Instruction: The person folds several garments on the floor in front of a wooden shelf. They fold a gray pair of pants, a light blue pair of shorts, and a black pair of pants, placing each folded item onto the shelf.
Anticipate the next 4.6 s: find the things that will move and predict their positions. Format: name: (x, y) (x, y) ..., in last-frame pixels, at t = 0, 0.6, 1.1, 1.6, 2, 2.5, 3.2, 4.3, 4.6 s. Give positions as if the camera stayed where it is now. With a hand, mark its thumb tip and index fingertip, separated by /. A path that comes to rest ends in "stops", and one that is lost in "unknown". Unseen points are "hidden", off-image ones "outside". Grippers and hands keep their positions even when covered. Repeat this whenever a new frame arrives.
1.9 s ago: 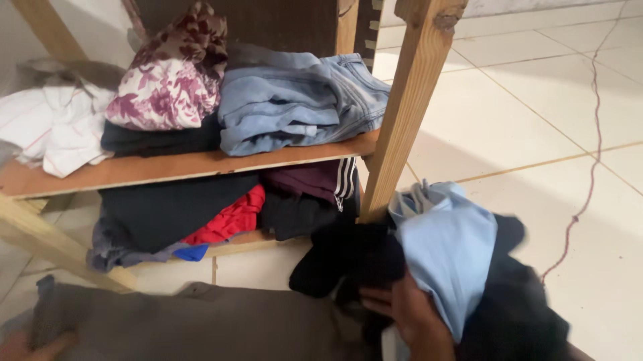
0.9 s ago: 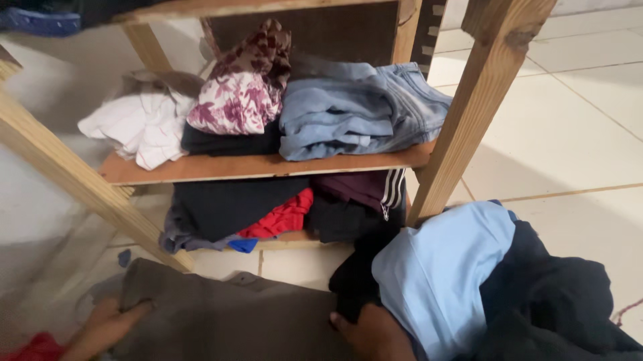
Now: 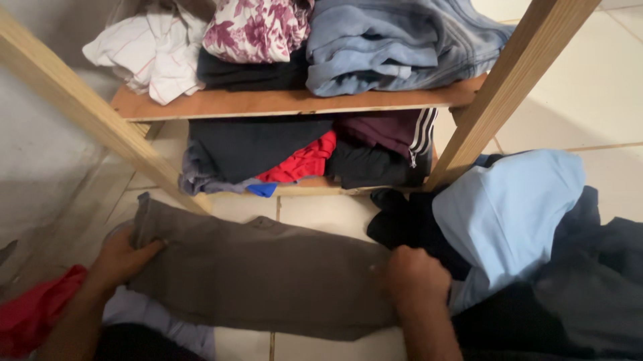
gray pants: (261, 276) (256, 274) (257, 276) (260, 275) (272, 272) (277, 267) (274, 270) stops
left hand: (160, 245)/(159, 231) (150, 243)/(150, 229) (156, 241)/(154, 229) (163, 238)/(160, 225) (184, 231)/(175, 222) (190, 230)/(184, 220) stops
right hand: (374, 271)/(402, 270) (377, 276)/(406, 276) (367, 272)/(393, 266) (365, 281)/(405, 261) (365, 278)/(407, 252) (367, 275)/(404, 250) (365, 277)/(403, 252) (361, 277)/(400, 254) (361, 277)/(395, 262)

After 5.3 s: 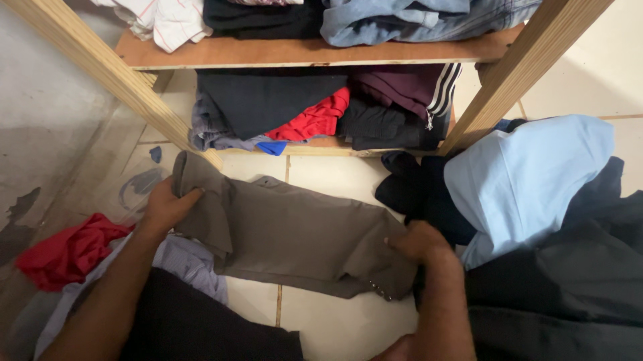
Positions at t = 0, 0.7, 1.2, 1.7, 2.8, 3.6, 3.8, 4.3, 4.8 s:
gray pants: (286, 236) (285, 238) (278, 230) (267, 230) (274, 227) (275, 227) (276, 226) (270, 224) (269, 222)
left hand: (199, 192)/(197, 183) (198, 192)/(197, 183) (188, 191)/(183, 182) (173, 194)/(171, 184) (174, 196)/(170, 187) (163, 192)/(160, 185) (162, 194)/(161, 187) (162, 191)/(161, 183) (161, 189)/(157, 183)
right hand: (389, 240)/(409, 231) (396, 264)/(417, 270) (402, 221)/(412, 226) (374, 245)/(387, 249) (389, 215)/(399, 209) (405, 243)/(427, 241) (411, 233)/(426, 234) (397, 240)/(416, 237) (388, 249)/(406, 246)

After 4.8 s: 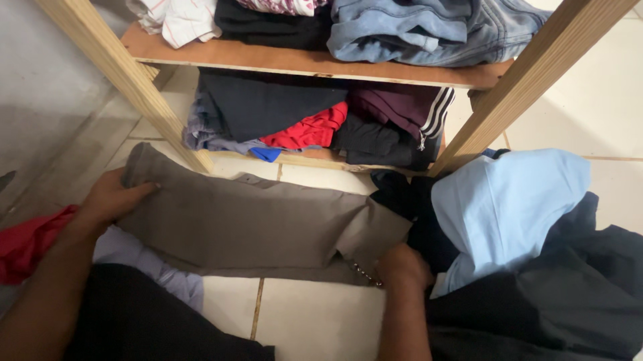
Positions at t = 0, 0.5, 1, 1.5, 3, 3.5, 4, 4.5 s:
gray pants: (261, 227) (260, 223) (251, 207) (250, 209) (261, 222) (252, 225) (251, 225) (265, 222)
left hand: (155, 186)/(151, 180) (148, 181)/(148, 174) (131, 172)/(126, 168) (127, 170)/(118, 165) (148, 171)/(140, 174) (168, 179)/(163, 176) (174, 179)/(167, 176) (181, 183)/(178, 180)
right hand: (376, 262)/(394, 260) (389, 254)/(396, 256) (375, 260)/(388, 257) (378, 253)/(391, 256) (399, 235)/(412, 217) (294, 235)/(303, 224) (335, 235)/(357, 238) (367, 235)/(388, 208)

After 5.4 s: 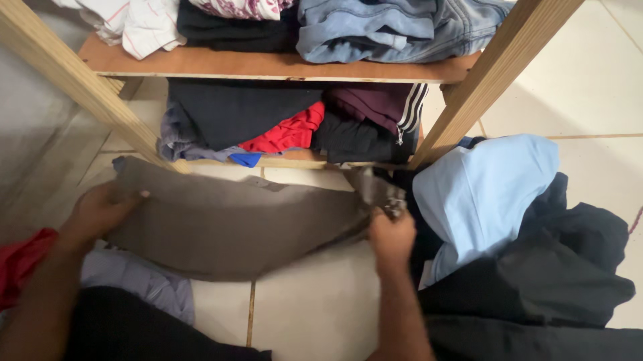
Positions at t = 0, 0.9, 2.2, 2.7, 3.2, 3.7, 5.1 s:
left hand: (143, 195)/(136, 190) (96, 190)/(79, 184) (107, 187)/(93, 180) (114, 183)/(103, 177) (137, 192)/(135, 187) (151, 192)/(147, 186) (182, 207)/(184, 195)
right hand: (374, 210)/(379, 204) (382, 212)/(390, 217) (358, 240)/(368, 244) (358, 230)/(365, 226) (371, 221)/(375, 211) (288, 244)/(292, 236) (298, 227)/(310, 201)

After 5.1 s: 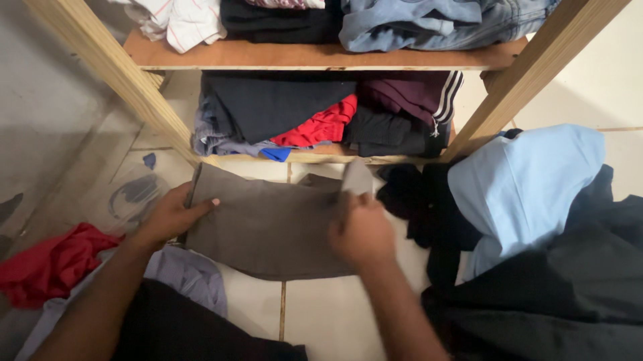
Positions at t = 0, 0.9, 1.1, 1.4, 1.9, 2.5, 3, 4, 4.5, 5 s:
gray pants: (273, 226) (268, 223) (267, 223) (255, 223) (268, 236) (286, 245) (294, 242) (286, 237) (276, 227) (272, 246)
left hand: (217, 202)/(218, 190) (210, 197)/(207, 187) (209, 195)/(205, 186) (206, 191)/(208, 183) (245, 218)/(256, 199) (246, 212)/(287, 211) (259, 231)/(245, 225) (256, 232)/(266, 219) (240, 216)/(259, 213) (234, 235)/(256, 227)
right hand: (338, 224)/(350, 197) (316, 247)/(311, 234) (302, 264)/(308, 236) (283, 274)/(288, 239) (295, 226)/(288, 227) (293, 228)/(325, 204) (342, 233)/(348, 201) (326, 209)/(318, 217) (324, 196)/(311, 195) (299, 229)/(294, 222)

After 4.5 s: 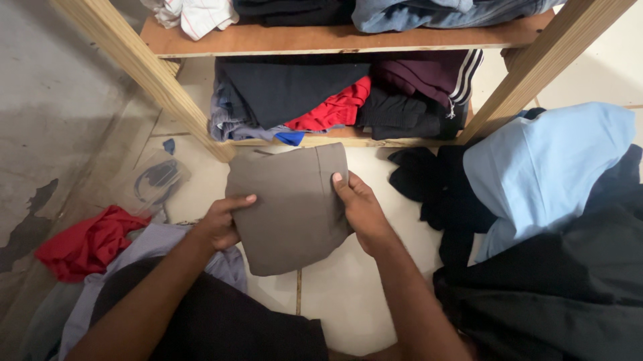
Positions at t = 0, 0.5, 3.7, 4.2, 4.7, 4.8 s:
gray pants: (288, 208) (285, 226) outside outside stops
left hand: (253, 197)/(271, 195) (247, 216)/(269, 208) unknown
right hand: (336, 176)/(323, 176) (311, 210)/(306, 203) unknown

